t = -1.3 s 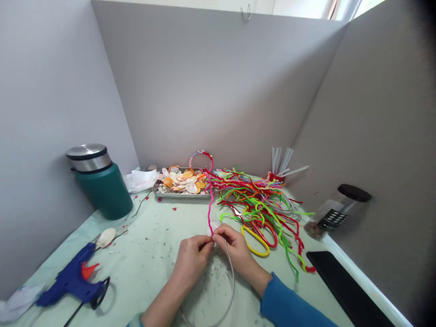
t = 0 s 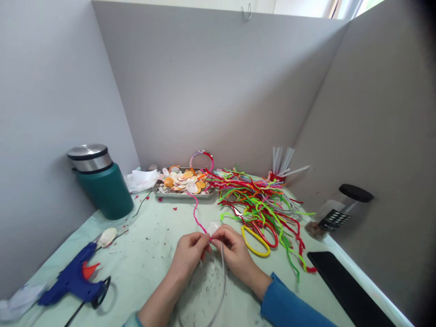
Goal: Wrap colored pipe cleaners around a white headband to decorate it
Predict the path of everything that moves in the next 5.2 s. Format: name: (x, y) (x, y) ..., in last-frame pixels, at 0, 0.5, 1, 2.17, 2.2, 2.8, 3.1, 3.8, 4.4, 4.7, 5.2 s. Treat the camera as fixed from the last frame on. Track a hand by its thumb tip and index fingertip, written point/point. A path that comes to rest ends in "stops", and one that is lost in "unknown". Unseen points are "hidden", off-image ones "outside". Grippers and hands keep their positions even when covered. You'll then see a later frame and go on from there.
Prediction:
white headband: (224, 280) (225, 286) (230, 283) (238, 276) (238, 276) (235, 289) (236, 290) (240, 286) (238, 277) (231, 278) (241, 278)
pink pipe cleaner: (196, 213) (198, 215) (215, 213) (232, 212) (232, 212) (224, 215) (222, 215) (229, 222) (236, 234) (237, 228) (242, 247)
left hand: (212, 233)/(211, 249) (214, 235)/(211, 251) (213, 233)/(212, 238) (211, 234)/(212, 234) (210, 234)/(211, 233) (217, 247)/(219, 255) (220, 249)/(220, 255) (218, 243)/(218, 238) (212, 235)/(213, 237) (213, 239)/(215, 243) (213, 236)/(213, 242)
right hand: (214, 240)/(213, 243) (220, 233)/(212, 231) (216, 238)/(210, 240) (218, 231)/(218, 235) (218, 231)/(217, 235) (216, 236)/(219, 242) (216, 237)/(218, 241) (217, 233)/(219, 238) (218, 236)/(218, 241) (215, 237)/(217, 242) (216, 240)/(215, 242)

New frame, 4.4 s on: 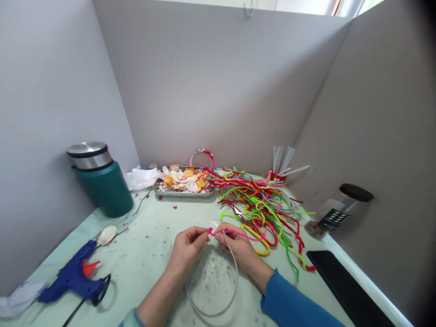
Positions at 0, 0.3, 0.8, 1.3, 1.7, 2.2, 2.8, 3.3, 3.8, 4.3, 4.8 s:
white headband: (237, 275) (230, 276) (240, 276) (235, 281) (235, 287) (239, 284) (240, 273) (238, 281) (238, 289) (242, 282) (240, 274)
pink pipe cleaner: (235, 233) (236, 227) (241, 245) (208, 213) (215, 211) (217, 213) (229, 218) (232, 221) (229, 221) (227, 220) (226, 218)
left hand: (212, 233)/(212, 235) (213, 238)/(215, 241) (212, 234)/(213, 240) (215, 244)/(218, 246) (218, 245)/(219, 253) (218, 241)/(219, 241) (214, 234)/(213, 237) (212, 244)/(217, 249) (219, 247)/(220, 256) (219, 243)/(219, 239) (212, 234)/(213, 238)

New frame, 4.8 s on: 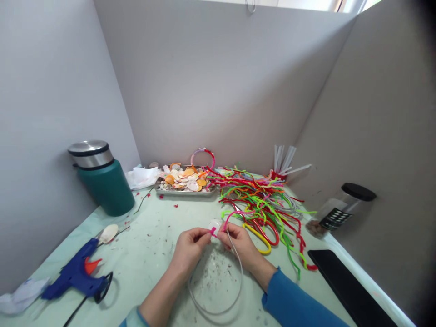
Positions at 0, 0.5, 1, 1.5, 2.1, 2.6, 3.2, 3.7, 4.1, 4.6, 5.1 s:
white headband: (242, 272) (239, 275) (232, 293) (229, 299) (233, 288) (244, 264) (237, 263) (235, 264) (239, 275) (242, 282) (241, 267)
pink pipe cleaner: (228, 217) (223, 219) (212, 225) (211, 220) (220, 218) (230, 215) (228, 218) (228, 217) (228, 218) (231, 218) (229, 225)
left hand: (214, 233)/(215, 237) (210, 234)/(213, 237) (206, 238)/(208, 244) (206, 236)/(208, 241) (213, 238)/(212, 244) (219, 228)/(217, 231) (211, 226)/(212, 231) (210, 232)/(212, 236) (217, 242)/(220, 244) (220, 240)/(219, 235) (212, 229)/(214, 233)
right hand: (219, 233)/(220, 239) (215, 231)/(220, 239) (206, 236)/(213, 248) (207, 234)/(210, 247) (212, 234)/(217, 244) (220, 227)/(222, 234) (213, 233)/(212, 232) (213, 233)/(214, 238) (213, 234)/(215, 235) (220, 226)/(221, 232) (217, 229)/(219, 235)

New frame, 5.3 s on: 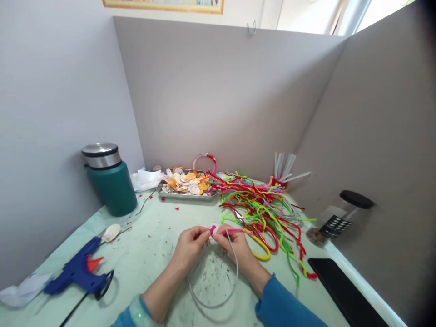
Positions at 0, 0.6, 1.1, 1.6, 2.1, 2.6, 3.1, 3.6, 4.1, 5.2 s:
white headband: (237, 269) (238, 265) (237, 270) (236, 272) (234, 277) (227, 281) (226, 282) (224, 280) (206, 276) (131, 273)
pink pipe cleaner: (230, 231) (229, 227) (226, 220) (219, 218) (218, 221) (211, 224) (208, 224) (209, 219) (208, 216) (199, 214)
yellow and red handled scissors: (253, 233) (253, 233) (253, 233) (253, 233) (253, 233) (253, 233) (253, 233) (249, 230) (250, 230) (225, 242)
red pipe cleaner: hidden hidden hidden hidden hidden hidden hidden hidden (241, 232) (207, 257)
left hand: (213, 230)/(212, 238) (211, 231)/(211, 239) (214, 240)/(218, 239) (213, 237)/(217, 245) (216, 241)/(215, 254) (220, 243)/(218, 256) (220, 243)/(217, 256) (217, 237)/(217, 245) (212, 236)/(211, 245) (192, 233)/(192, 240)
right hand: (216, 235)/(218, 241) (215, 233)/(215, 237) (214, 235)/(218, 239) (219, 230)/(215, 229) (217, 232)/(218, 236) (220, 234)/(217, 240) (220, 235)/(216, 239) (251, 232)/(252, 229) (247, 228)/(244, 228) (238, 254)/(223, 230)

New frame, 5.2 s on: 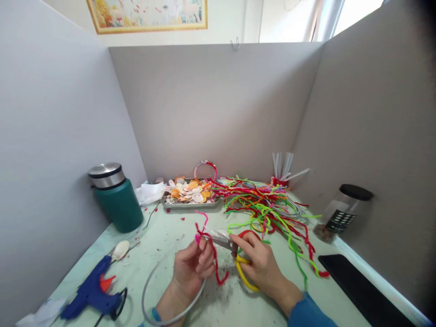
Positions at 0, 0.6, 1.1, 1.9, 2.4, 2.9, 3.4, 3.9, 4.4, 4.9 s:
white headband: (145, 289) (146, 290) (146, 289) (159, 288) (203, 281) (256, 305) (261, 309) (260, 299) (257, 278) (256, 280)
pink pipe cleaner: (204, 223) (205, 224) (205, 224) (203, 223) (209, 224) (224, 237) (236, 236) (233, 236) (236, 230) (239, 236)
yellow and red handled scissors: (233, 248) (232, 247) (231, 247) (247, 231) stops
red pipe cleaner: (217, 265) (221, 291) (222, 291) (219, 311) (222, 284) (240, 262) hidden hidden hidden hidden
left hand: (199, 243)/(201, 250) (202, 244)/(202, 254) (202, 242)/(202, 252) (205, 240)/(207, 244) (216, 242)/(218, 245) (239, 263)/(233, 275) (238, 262)/(238, 271) (236, 256)/(237, 261) (224, 240)/(225, 241) (225, 241)/(227, 244)
right hand: (247, 259)/(230, 236) (249, 259)/(230, 238) (247, 260)/(229, 241) (237, 291)/(240, 294) (241, 288)/(241, 284) (229, 244)/(231, 256) (233, 241)/(237, 250) (229, 240)/(235, 249) (231, 240)/(236, 249) (228, 245)/(229, 250)

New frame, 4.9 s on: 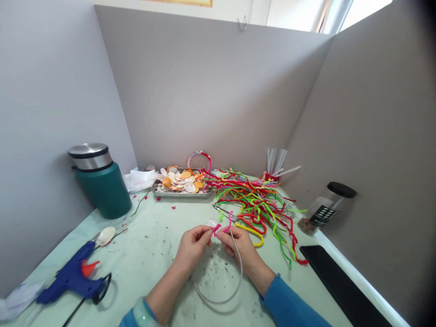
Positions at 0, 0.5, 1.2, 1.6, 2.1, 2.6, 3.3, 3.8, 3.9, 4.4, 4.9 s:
white headband: (242, 267) (238, 273) (245, 283) (246, 271) (242, 268) (238, 271) (239, 275) (242, 275) (243, 273) (242, 268) (245, 267)
pink pipe cleaner: (229, 226) (230, 229) (231, 225) (228, 227) (228, 227) (224, 227) (209, 223) (212, 223) (212, 223) (214, 222) (215, 222)
left hand: (215, 231)/(216, 233) (219, 239)/(222, 242) (223, 244)/(221, 243) (216, 233)/(217, 233) (213, 232)/(215, 236) (215, 239)/(219, 236) (217, 232)/(212, 247) (216, 231)/(212, 246) (216, 231)/(214, 244) (214, 233)/(214, 231) (211, 234)/(217, 229)

